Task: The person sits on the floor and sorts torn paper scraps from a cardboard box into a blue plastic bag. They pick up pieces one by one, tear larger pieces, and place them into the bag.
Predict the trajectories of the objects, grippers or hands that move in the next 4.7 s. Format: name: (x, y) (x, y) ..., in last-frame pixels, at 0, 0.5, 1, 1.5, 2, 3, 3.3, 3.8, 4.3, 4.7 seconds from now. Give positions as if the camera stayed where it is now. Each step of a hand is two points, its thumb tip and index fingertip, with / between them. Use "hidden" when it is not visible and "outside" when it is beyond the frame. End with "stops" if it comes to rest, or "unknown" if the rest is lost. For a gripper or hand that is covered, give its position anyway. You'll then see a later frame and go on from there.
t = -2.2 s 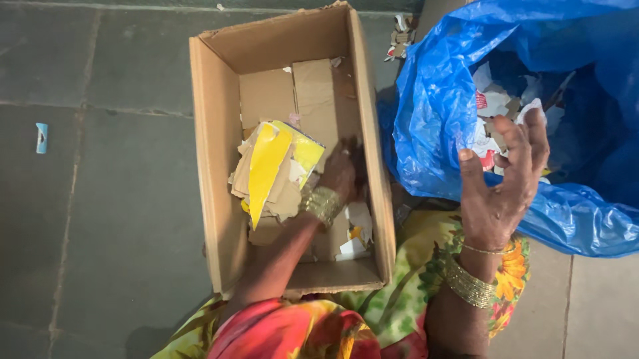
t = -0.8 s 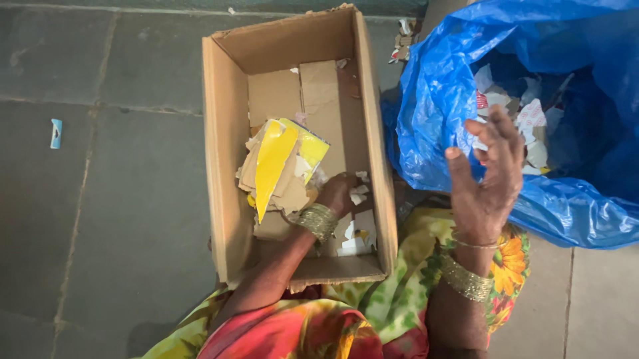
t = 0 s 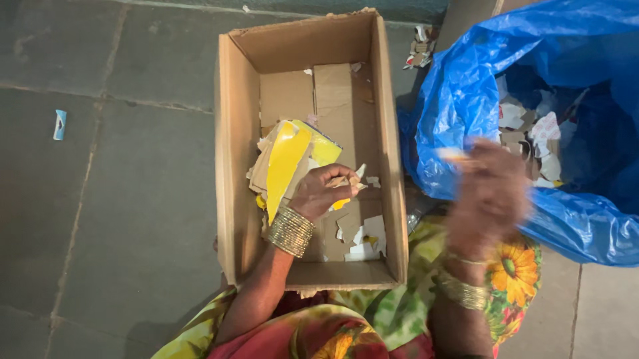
pale tan cardboard scrap: (344, 182) (354, 180) (432, 151) hidden hidden hidden hidden hidden hidden hidden
small yellow square scrap: (339, 203) (338, 199) (335, 189) (341, 190) (532, 146) (539, 147) stops
small brown cardboard scrap: hidden hidden hidden hidden (353, 180) (514, 142) (526, 136) stops
small tan cardboard scrap: hidden hidden hidden hidden hidden (356, 178) (355, 177) (358, 178) (362, 180) (367, 189)
left hand: (356, 191)/(354, 180) (350, 182)/(351, 171) (342, 174)/(340, 165) (347, 179)/(346, 165) (354, 181)/(355, 170) (359, 186)/(359, 172) (357, 183)/(357, 170) (359, 182)/(364, 181) (361, 172)/(362, 166) (362, 183)/(365, 175)
right hand: (472, 165)/(474, 172) (372, 179)/(379, 153) (454, 157)/(467, 149) (354, 197)/(355, 178) (497, 152)/(526, 147) (520, 151)/(543, 152) (479, 157)/(491, 152) (465, 156)/(479, 147) (393, 185)/(401, 160) (375, 180)/(381, 166)

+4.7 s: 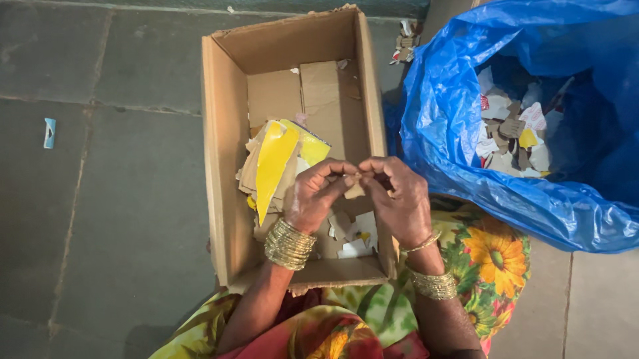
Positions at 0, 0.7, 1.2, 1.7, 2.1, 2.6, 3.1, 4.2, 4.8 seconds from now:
small tan cardboard scrap: (354, 186) (421, 161) hidden hidden hidden hidden hidden hidden hidden
yellow and white paper scrap: hidden hidden hidden hidden hidden (350, 217) (343, 181) (352, 179) (509, 141)
white rectangular paper scrap: hidden hidden hidden hidden hidden hidden (334, 205) (339, 179) (342, 171)
left hand: (351, 181)/(353, 172) (336, 175)/(338, 159) (343, 230)/(356, 217) (363, 231)/(360, 222) (360, 244)/(359, 236) (350, 214)/(346, 211) (339, 189)/(338, 182) (328, 173)/(331, 169) (325, 171)/(329, 169)
right hand: (362, 177)/(367, 163) (431, 167)/(429, 173) (489, 153)/(547, 124) (477, 152)/(525, 123) (471, 148)/(513, 120) (440, 154)/(460, 133) (348, 186)/(350, 162) (358, 177)/(361, 146) (483, 150)/(524, 135)

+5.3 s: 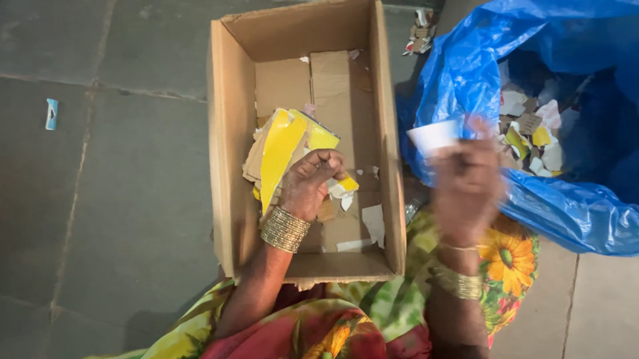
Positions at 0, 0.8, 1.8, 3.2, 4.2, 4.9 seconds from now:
white rectangular paper scrap: (434, 137) (512, 162) hidden hidden hidden hidden
yellow-faced cardboard scrap: (346, 184) (394, 160) (518, 152) hidden hidden hidden
crumpled tan and white scrap: hidden (344, 184) (362, 172) (520, 138) hidden hidden
large white paper scrap: (373, 222) (373, 222) (373, 222) (373, 222) (373, 222) (364, 176)
left hand: (333, 164)/(337, 159) (341, 169)/(348, 158) (350, 170)/(349, 157) (359, 197)/(360, 188) (372, 219)/(367, 211) (354, 171)/(347, 170)
right hand: (439, 153)/(467, 128) (418, 164)/(421, 159) (381, 174)/(392, 142) (534, 158)/(626, 152) (486, 148)/(506, 133) (389, 174)/(399, 143)

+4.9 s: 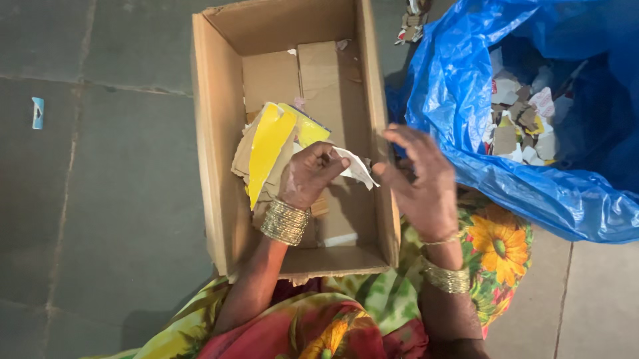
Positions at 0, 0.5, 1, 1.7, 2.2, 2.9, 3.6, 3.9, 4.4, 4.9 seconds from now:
large white paper scrap: (355, 168) (364, 157) (508, 140) stops
pink translucent plastic scrap: hidden hidden (338, 158) (567, 90) (562, 94) hidden hidden hidden hidden hidden
narrow white paper strip: (340, 239) (340, 239) (340, 239) (340, 239) (351, 210) (367, 169) (508, 129) hidden hidden hidden
small pointed white scrap: hidden hidden (363, 175) (363, 175) (363, 175) hidden hidden hidden (361, 159) (402, 155)
left hand: (346, 163)/(339, 162) (340, 161)/(336, 158) (323, 166)/(319, 163) (357, 201)/(355, 188) (350, 232)/(352, 227) (359, 173)/(351, 146) (358, 177)/(362, 161) (361, 171)/(359, 166) (356, 154)/(355, 145) (349, 156)/(351, 148)
right hand: (380, 165)/(389, 133) (383, 162)/(387, 137) (442, 153)/(463, 128) (514, 129)/(539, 120) (484, 127)/(508, 119) (385, 164)/(387, 148) (546, 136)/(571, 131) (491, 128)/(512, 125) (399, 159)/(409, 135) (405, 156)/(411, 138)

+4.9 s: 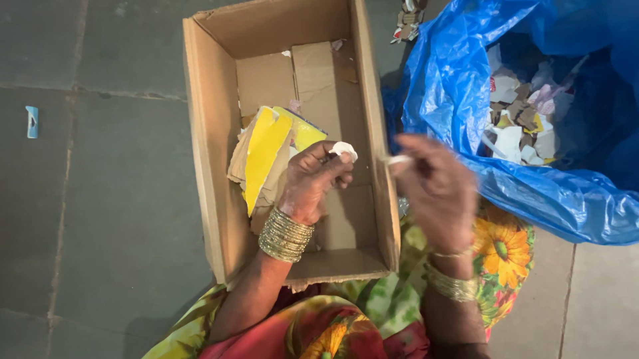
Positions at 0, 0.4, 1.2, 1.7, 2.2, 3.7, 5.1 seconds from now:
yellow triangular cardboard piece: (266, 152) (266, 152) (266, 152) (266, 152) (266, 152) (273, 134) (333, 163)
yellow printed wrapper: (308, 135) (308, 135) (302, 132) (301, 124) (301, 130) (321, 121) (321, 121)
small rounded white scrap: (343, 151) (360, 161) hidden hidden hidden hidden hidden
torn white paper scrap: (294, 158) (294, 158) (294, 158) hidden hidden (547, 131) hidden
left hand: (345, 161)/(347, 152) (362, 167)/(363, 161) (327, 168)/(326, 164) (330, 146)/(337, 139) (325, 168)/(333, 159) (283, 162)/(264, 127) (321, 181)/(317, 157)
right hand: (401, 161)/(407, 142) (438, 149)/(456, 132) (504, 142)/(551, 119) (470, 140)/(492, 129) (446, 141)/(459, 125) (522, 137)/(583, 122) (365, 155)/(376, 130)

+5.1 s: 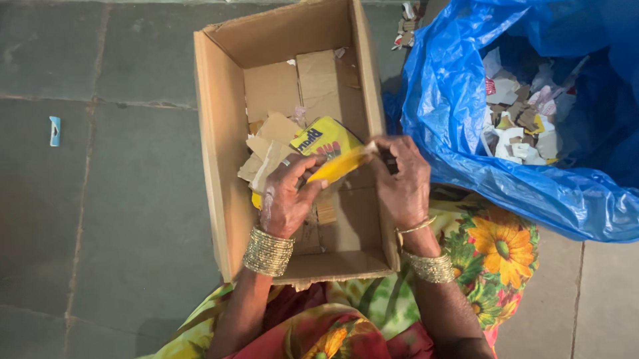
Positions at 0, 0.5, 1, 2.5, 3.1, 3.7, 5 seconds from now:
yellow triangular cardboard piece: (337, 166) (335, 196) (344, 196) (344, 196) (344, 196) (344, 196) (334, 156)
long brown cardboard piece: (329, 172) (320, 173) (305, 155) (518, 108) (501, 99) hidden hidden
brown cardboard piece with white edge: (274, 167) (274, 167) (274, 167) (274, 167) (274, 167) (274, 167) (294, 148)
left hand: (325, 182)/(320, 159) (313, 180)/(312, 165) (279, 167)/(269, 157) (344, 213)/(346, 173) (341, 212)/(338, 161) (341, 208)/(336, 161) (300, 162)/(293, 146)
right hand: (366, 156)/(376, 132) (349, 177)/(349, 154) (358, 168)/(369, 132) (555, 163)/(553, 135) (499, 97)/(507, 63) (534, 79)/(538, 70) (321, 190)/(334, 146)

